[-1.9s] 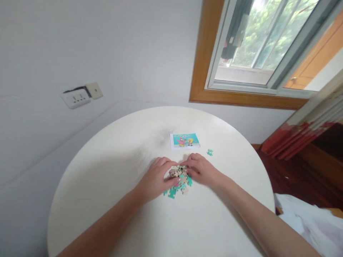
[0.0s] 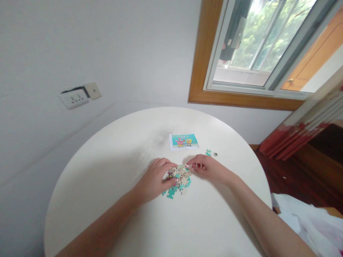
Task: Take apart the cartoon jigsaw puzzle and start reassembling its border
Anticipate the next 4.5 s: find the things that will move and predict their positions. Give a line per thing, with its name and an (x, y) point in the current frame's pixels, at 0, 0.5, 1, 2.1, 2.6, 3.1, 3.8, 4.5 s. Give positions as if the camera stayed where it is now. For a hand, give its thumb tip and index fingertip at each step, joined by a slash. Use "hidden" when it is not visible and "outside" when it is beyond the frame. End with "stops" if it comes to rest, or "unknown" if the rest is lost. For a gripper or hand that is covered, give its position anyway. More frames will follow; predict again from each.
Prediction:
pale green puzzle piece: hidden (180, 166) (182, 162) hidden (213, 149) stops
left hand: (176, 180)/(178, 169) (176, 178)/(177, 167) (176, 178)/(178, 167) (175, 178)/(178, 168) (170, 173)/(177, 167) stops
right hand: (194, 168)/(187, 166) (183, 169)/(177, 167) (185, 163)/(183, 160) (202, 159)/(196, 156) (187, 170)/(180, 166) (187, 169)/(180, 167) (187, 163)/(186, 170) (189, 164)/(188, 162)

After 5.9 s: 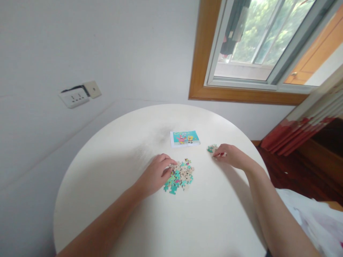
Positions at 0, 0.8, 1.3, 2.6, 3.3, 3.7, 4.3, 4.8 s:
teal puzzle piece: hidden hidden hidden (190, 177) (191, 180) (195, 170) (204, 146) (204, 148)
right hand: (219, 158)/(214, 158) (202, 168)/(198, 169) (192, 176)/(190, 179) (193, 172)/(188, 173) (195, 184)/(194, 182) (200, 170)/(199, 171) (206, 147)/(206, 148) (193, 168)/(189, 165)

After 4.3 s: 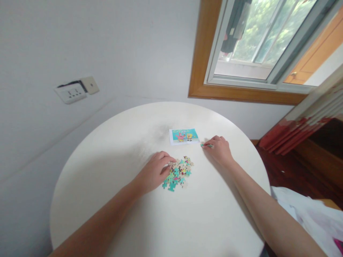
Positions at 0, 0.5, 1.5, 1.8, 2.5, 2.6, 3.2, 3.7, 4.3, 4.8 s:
light green puzzle piece: hidden hidden hidden hidden hidden hidden (188, 177) (206, 154) (206, 152) (205, 149)
right hand: (205, 145)/(205, 146) (192, 165)/(188, 162) (194, 170)/(188, 167) (190, 165)/(185, 164) (195, 166)/(191, 166) (194, 169)/(190, 169) (189, 180)/(189, 178) (210, 158)/(207, 158) (204, 154)/(199, 152) (189, 165)/(183, 162)

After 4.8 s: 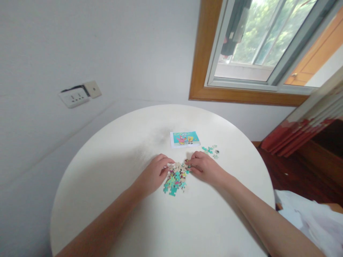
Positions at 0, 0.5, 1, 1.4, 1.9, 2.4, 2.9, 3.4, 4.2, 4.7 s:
puzzle piece with dark markings: hidden hidden (177, 168) (178, 168) (180, 167) (212, 152) (210, 155) hidden hidden (210, 156)
left hand: (166, 168)/(175, 164) (166, 168)/(175, 165) (174, 169)/(174, 172) (175, 171)/(178, 170) (176, 168)/(178, 172) (175, 169)/(180, 165) (172, 166)/(178, 163) (164, 163)/(170, 160) (167, 169)/(173, 167) (169, 178)/(172, 176)
right hand: (191, 169)/(185, 165) (187, 173)/(180, 167) (186, 169)/(180, 168) (183, 169)/(179, 169) (180, 167)/(180, 168) (213, 153)/(214, 155) (213, 154)/(212, 154) (193, 168)/(186, 163) (193, 166)/(188, 164) (182, 174)/(174, 172)

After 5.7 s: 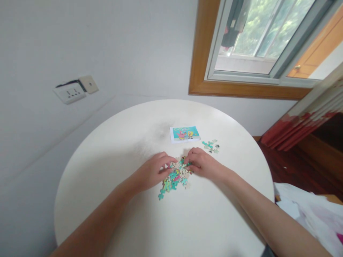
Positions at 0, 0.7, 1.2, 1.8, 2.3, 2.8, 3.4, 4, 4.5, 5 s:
pale cream puzzle piece: (185, 165) (196, 150) (200, 143) stops
mint green puzzle piece: hidden hidden hidden hidden (187, 175) (187, 175) (210, 139) (208, 138) stops
left hand: (170, 169)/(176, 164) (171, 169)/(177, 164) (171, 169)/(177, 164) (170, 168)/(177, 165) (169, 164)/(176, 163) (170, 165)/(176, 164) (174, 166)/(178, 166) (173, 166)/(178, 165) (176, 182)/(181, 175) (176, 181)/(180, 176)
right hand: (187, 168)/(184, 165) (199, 150)/(196, 150) (204, 145)/(200, 143) (194, 165)/(189, 165) (188, 184)/(187, 178) (189, 178)/(187, 178) (211, 140)/(210, 142) (212, 139)/(209, 139) (186, 179)/(182, 177) (185, 178)/(184, 178)

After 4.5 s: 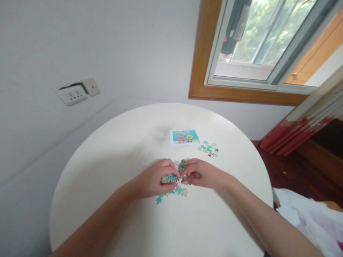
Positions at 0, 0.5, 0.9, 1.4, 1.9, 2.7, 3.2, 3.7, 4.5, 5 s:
pale patterned puzzle piece: hidden (180, 179) (182, 171) (182, 165) (207, 149) (203, 151) hidden hidden hidden hidden
beige patterned puzzle piece: hidden hidden hidden hidden (175, 166) (175, 165) (175, 163) (179, 164) (207, 154) (210, 154)
left hand: (175, 186)/(180, 179) (175, 185)/(178, 180) (176, 173)/(179, 174) (177, 168)/(178, 170) (174, 166)/(176, 167) (174, 165)/(176, 167) (173, 164)/(176, 167) (175, 166)/(179, 167) (174, 166)/(179, 162) (173, 166)/(178, 162)
right hand: (185, 184)/(180, 181) (184, 182)/(183, 183) (184, 171)/(182, 171) (182, 165)/(182, 167) (210, 150)/(208, 153) (205, 155)/(201, 154) (196, 157)/(190, 159) (184, 165)/(181, 165) (210, 155)/(209, 159) (213, 156)/(209, 156)

